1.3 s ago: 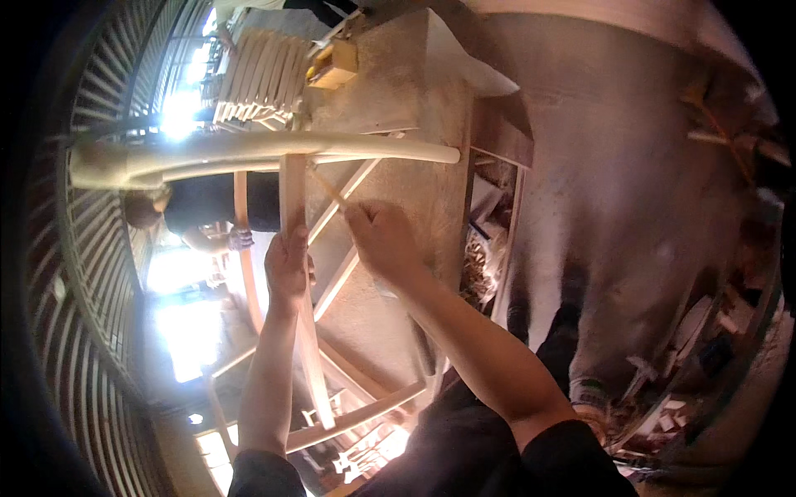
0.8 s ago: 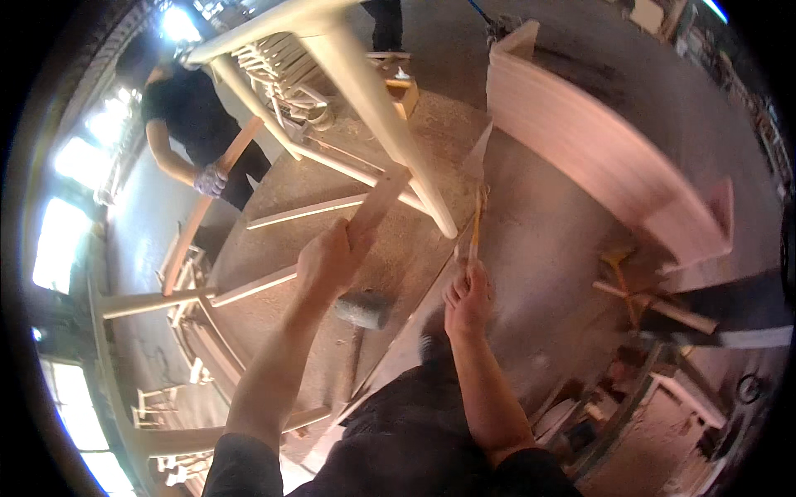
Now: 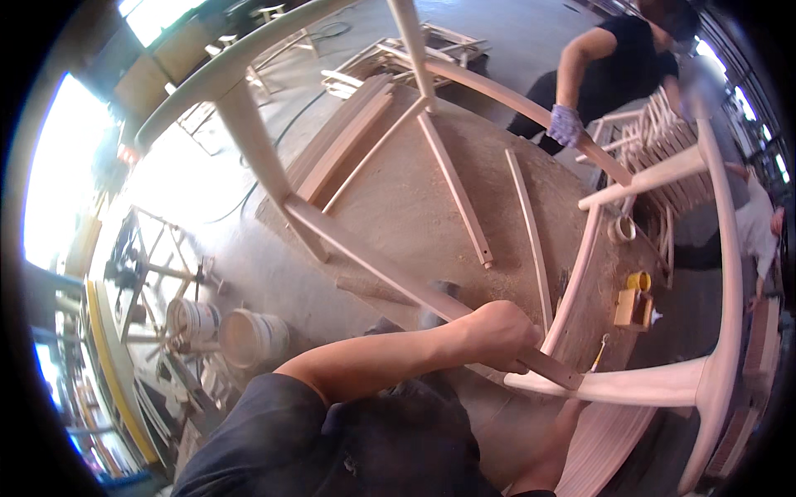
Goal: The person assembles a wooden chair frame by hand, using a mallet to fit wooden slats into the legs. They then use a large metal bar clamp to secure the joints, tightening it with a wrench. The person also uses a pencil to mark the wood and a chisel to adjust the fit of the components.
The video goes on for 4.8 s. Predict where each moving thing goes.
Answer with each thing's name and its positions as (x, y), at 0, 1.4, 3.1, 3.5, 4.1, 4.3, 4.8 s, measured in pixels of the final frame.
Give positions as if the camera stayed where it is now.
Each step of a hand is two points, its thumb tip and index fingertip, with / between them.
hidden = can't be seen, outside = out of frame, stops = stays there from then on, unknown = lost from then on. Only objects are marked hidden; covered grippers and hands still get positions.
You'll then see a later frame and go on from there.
wooden chair frame: (435, 267) (461, 265) (430, 171) (409, 161) (421, 115) (441, 102) (462, 118)
left hand: (519, 366)/(517, 343) (404, 289)/(420, 287) (271, 268)/(272, 251) (226, 250)/(238, 239) (222, 168)/(243, 157) (270, 129)/(291, 122) (320, 107)/(332, 109)
right hand: (589, 370)/(587, 372) (632, 388)/(629, 350) (479, 367)/(522, 330) (568, 233)/(576, 204) (632, 305)/(671, 282) (604, 425)/(672, 388) (534, 371)/(597, 361)

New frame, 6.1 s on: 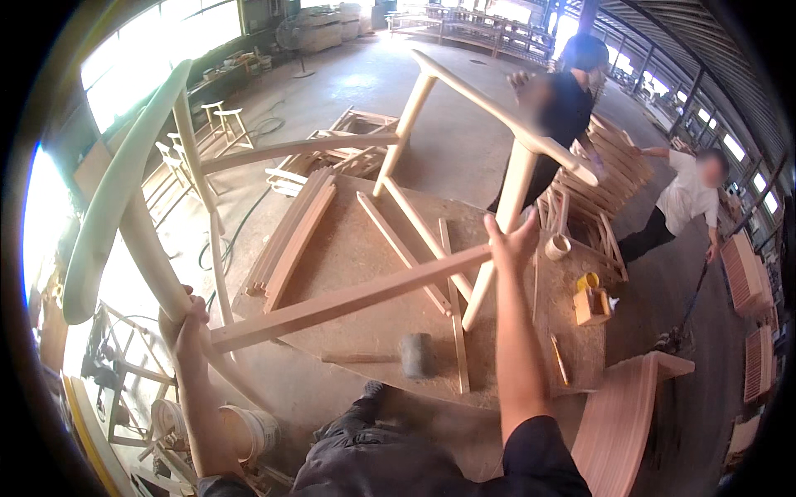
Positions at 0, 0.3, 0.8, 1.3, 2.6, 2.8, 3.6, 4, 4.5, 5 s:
wooden chair frame: (361, 267) (342, 266) (364, 263) (374, 267) (371, 281) (362, 258) (398, 276) stops
left hand: (198, 302)/(188, 289) (170, 295)/(165, 290) (188, 227)/(197, 226) (249, 231)/(252, 234) (327, 492)/(321, 489) outside outside outside outside unknown
right hand: (489, 217)/(536, 207) (485, 202)/(486, 203) (565, 251)/(569, 251) (558, 305)/(565, 302) (553, 314)/(551, 319) (553, 306)/(558, 305) outside (305, 495)/outside (315, 466)/(315, 479) (473, 437)/(466, 442)

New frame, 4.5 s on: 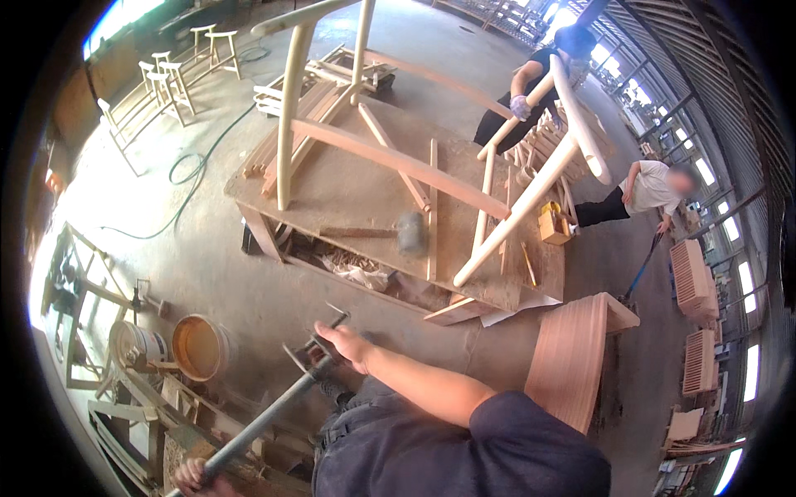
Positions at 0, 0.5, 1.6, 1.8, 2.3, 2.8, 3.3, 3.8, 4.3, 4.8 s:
long metal bar clamp: (259, 425) (318, 363) (324, 179) (333, 177) (379, 176) (409, 189) (408, 183) (413, 191) (421, 206) (457, 198)
left hand: (170, 485)/(193, 491) (67, 362)/(66, 321) (222, 143)/(238, 131) (232, 143)/(249, 129) (225, 138)/(240, 130) (224, 135)/(245, 127) (245, 122)/(256, 125) (247, 121)/(251, 125) (261, 153)/(253, 138) (331, 135)/(332, 150)
right hand: (317, 323)/(313, 344) (467, 298)/(460, 305) (536, 246)/(524, 250) (540, 252)/(529, 256) (547, 244)/(541, 248) (552, 241)/(543, 247) (552, 245)/(542, 248) (552, 253)/(543, 254) (549, 255)/(544, 249) (553, 256)/(552, 250)

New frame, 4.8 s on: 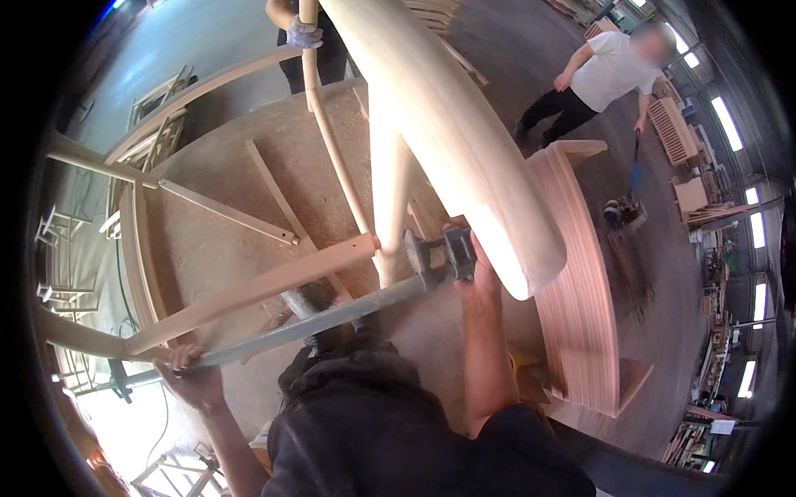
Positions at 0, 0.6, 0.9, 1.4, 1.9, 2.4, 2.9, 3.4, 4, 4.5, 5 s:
long metal bar clamp: (298, 331) (269, 397) (311, 424) (371, 444) (393, 447) (399, 442) (396, 440) (379, 447) (272, 494) (256, 332) (264, 318)
left hand: (158, 356)/(173, 365) (121, 400)/(145, 421) (170, 436)/(199, 455) (210, 486)/outside (209, 487)/outside (204, 494)/outside (211, 496)/outside outside unknown
right hand: (479, 231)/(473, 216) (457, 295)/(445, 276) (479, 314)/(445, 298) (523, 306)/(482, 299) (545, 281)/(500, 288) (551, 295)/(511, 288) (540, 280)/(501, 289) (501, 318)/(457, 318) (488, 268)/(471, 270) (472, 201)/(459, 209) (446, 198)/(437, 210)

